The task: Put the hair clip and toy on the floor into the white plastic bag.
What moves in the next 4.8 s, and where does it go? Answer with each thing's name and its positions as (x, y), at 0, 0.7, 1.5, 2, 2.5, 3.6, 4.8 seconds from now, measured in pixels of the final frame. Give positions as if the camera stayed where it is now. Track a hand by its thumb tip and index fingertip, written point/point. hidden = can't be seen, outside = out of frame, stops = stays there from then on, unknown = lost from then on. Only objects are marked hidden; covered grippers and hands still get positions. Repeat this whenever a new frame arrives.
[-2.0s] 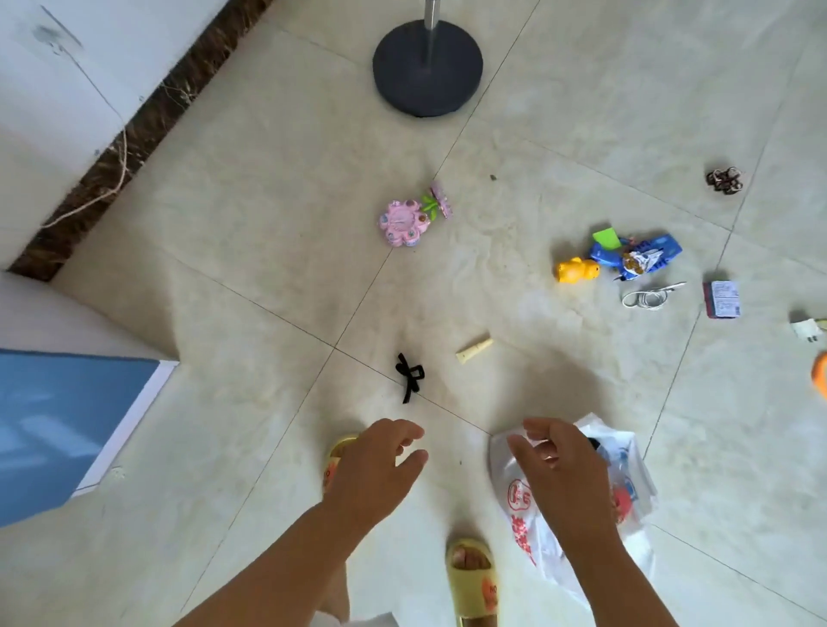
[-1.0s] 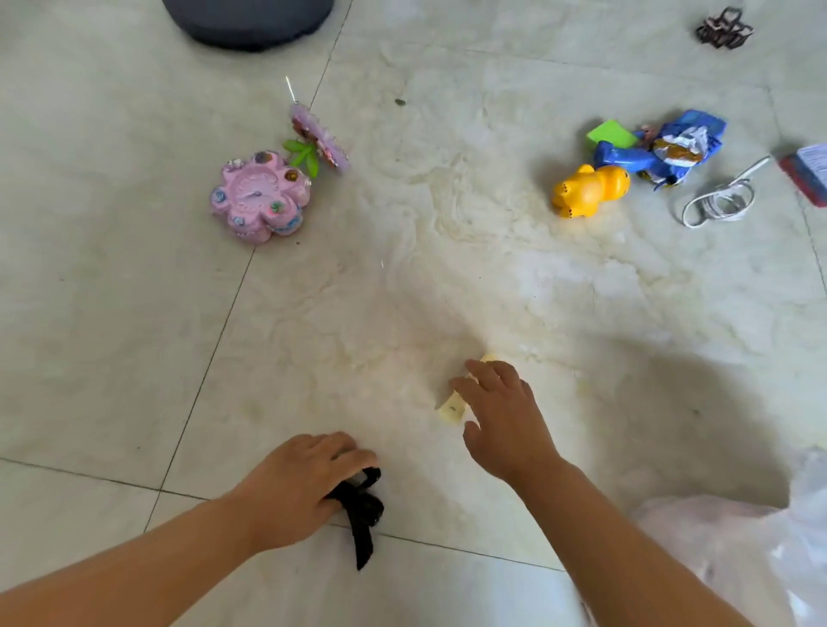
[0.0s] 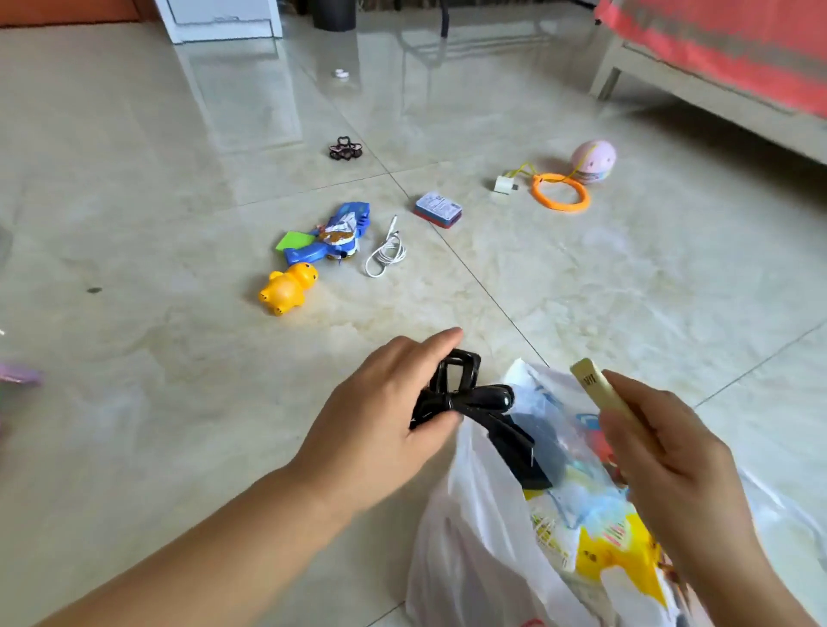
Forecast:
black bow hair clip: (465, 398) (620, 480) (591, 424) stops
pink flower-shaped toy clock: (13, 376) (13, 376) (13, 376) (13, 376) (13, 376) outside (196, 249)
yellow animal toy: (288, 288) (288, 288) (288, 288) (288, 288) (288, 288) (288, 288) (298, 251)
left hand: (464, 413)/(469, 331) (609, 481)/(647, 442) (332, 457)/(346, 397) unknown
right hand: (598, 409)/(589, 381) (674, 489)/(696, 478) (396, 426)/(395, 394) unknown

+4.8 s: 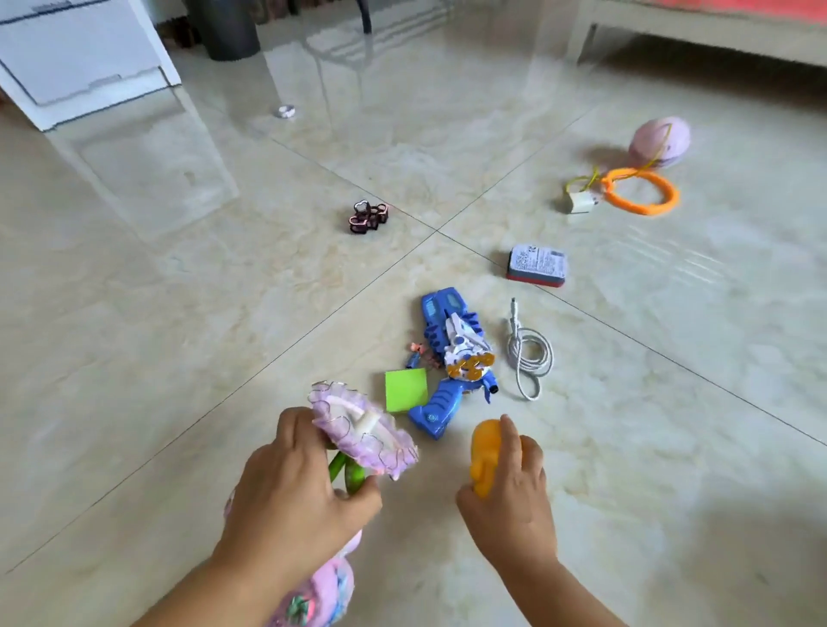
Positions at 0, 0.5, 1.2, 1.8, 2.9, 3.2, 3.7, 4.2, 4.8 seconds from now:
pink flower-shaped toy clock: (333, 530) (599, 448) outside outside outside outside outside stops
yellow animal toy: (487, 455) outside hidden hidden hidden hidden hidden hidden hidden
left hand: (371, 480)/(339, 449) (724, 378)/(680, 335) outside outside outside unknown
right hand: (474, 485)/(506, 411) (769, 454)/outside outside outside unknown

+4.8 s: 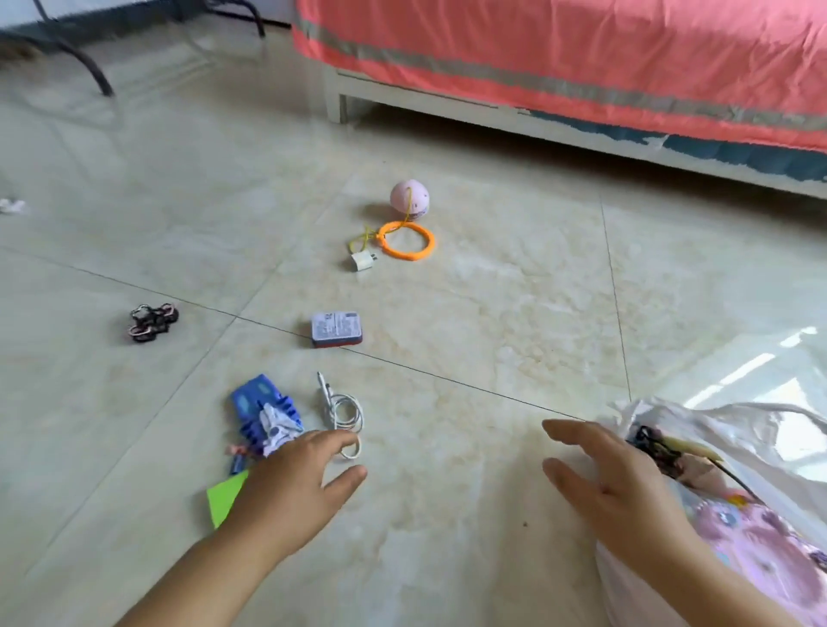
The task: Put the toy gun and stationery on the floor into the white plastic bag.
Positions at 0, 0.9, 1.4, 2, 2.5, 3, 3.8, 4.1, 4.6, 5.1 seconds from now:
blue and white toy gun: (274, 424) (274, 424) (274, 424) (280, 430) (283, 406) (374, 341) (584, 374) (625, 382) (742, 442) (785, 489)
coiled white cable: (344, 415) (344, 415) (344, 415) (344, 415) (351, 431) (470, 406) (807, 531) (802, 526) (802, 526) hidden
white plastic bag: (730, 517) (730, 517) (730, 517) (730, 517) (730, 517) (730, 517) (730, 517) (730, 517) (730, 517) (744, 556)
left hand: (372, 458)/(364, 424) outside (147, 327)/(157, 321) (269, 441)/(295, 407) (259, 423)/(292, 394) (365, 359)/(383, 319) (584, 400)/(604, 345) (629, 405)/(642, 347) (752, 462)/(755, 409) (812, 518)/(797, 472)
right hand: (544, 462)/(537, 426) (360, 342)/(375, 312) (362, 326)/(372, 306) (343, 406)/(341, 390) (365, 412)/(361, 393) (479, 380)/(479, 373) outside outside outside outside

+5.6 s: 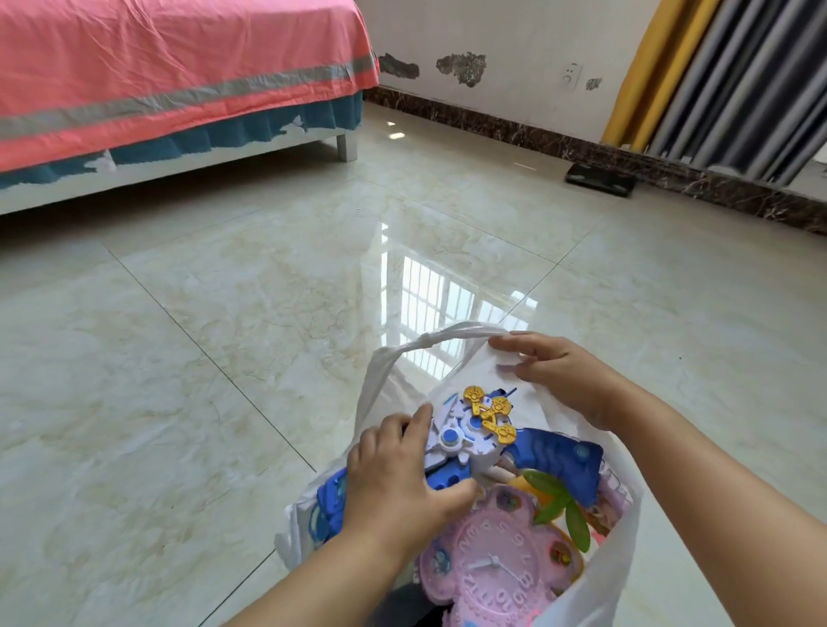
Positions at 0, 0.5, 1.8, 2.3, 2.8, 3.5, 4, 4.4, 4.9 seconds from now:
white plastic bag: (472, 504) (480, 505) (505, 486) stops
left hand: (477, 482)/(431, 386) (463, 447)/(415, 380) (344, 503)/(351, 484) outside unknown
right hand: (507, 370)/(484, 340) (518, 397)/(492, 346) (479, 429)/(465, 401) outside outside unknown

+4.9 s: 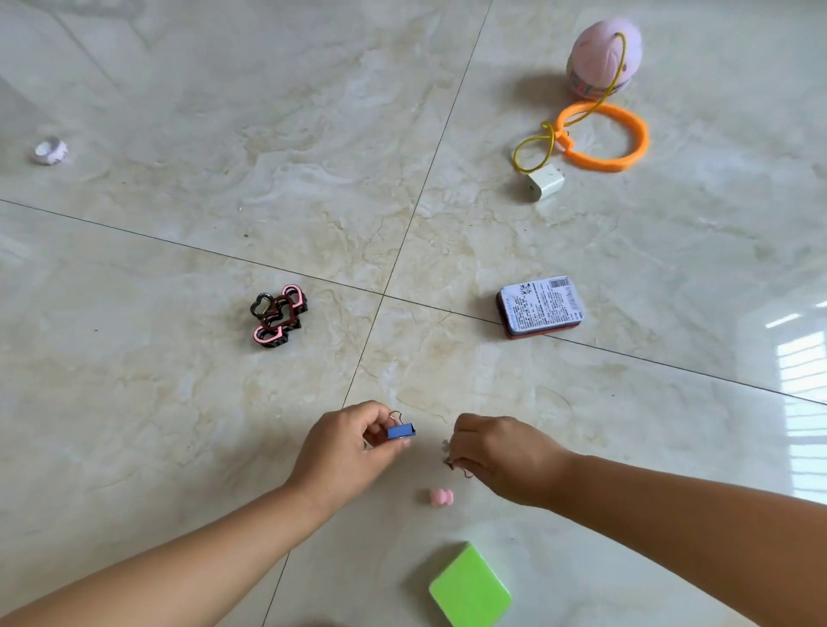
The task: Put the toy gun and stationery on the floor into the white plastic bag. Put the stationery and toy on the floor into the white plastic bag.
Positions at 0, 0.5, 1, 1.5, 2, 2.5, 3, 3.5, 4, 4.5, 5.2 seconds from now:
blue binder clip: (399, 430) (793, 385) outside outside hidden hidden hidden hidden hidden hidden hidden
pink binder clip: (455, 460) outside outside outside hidden hidden hidden hidden hidden hidden hidden
tiny pink toy figure: (442, 496) (442, 496) hidden hidden hidden hidden hidden (414, 474) (442, 438) (750, 397) outside
green square block: (469, 588) (469, 588) (469, 588) (469, 588) (469, 588) (469, 588) (469, 588) (470, 602) (551, 473) outside outside
left hand: (409, 441)/(398, 438) (689, 392)/(687, 386) outside outside outside (716, 441)/(707, 424) (439, 515)/(449, 508) (424, 477)/(436, 476) (462, 442)/(471, 440) outside outside
right hand: (455, 450)/(451, 454) (784, 432)/(806, 445) outside outside outside outside (557, 547)/(539, 522) outside/(452, 558) (546, 514)/(547, 425) outside outside

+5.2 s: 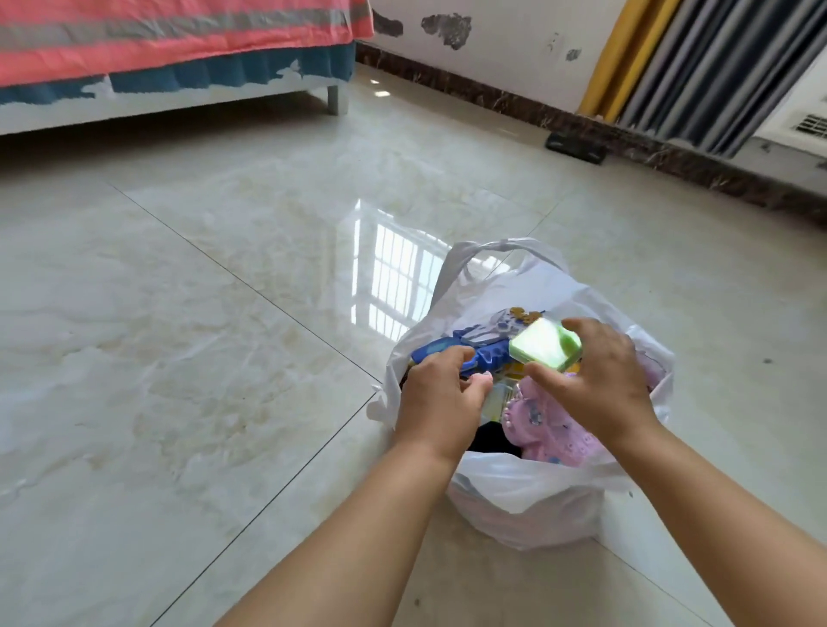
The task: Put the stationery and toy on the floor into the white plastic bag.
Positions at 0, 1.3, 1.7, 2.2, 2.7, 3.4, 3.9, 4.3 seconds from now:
left hand: (488, 371)/(479, 348) outside outside unknown
right hand: (527, 366)/(559, 323) outside outside unknown

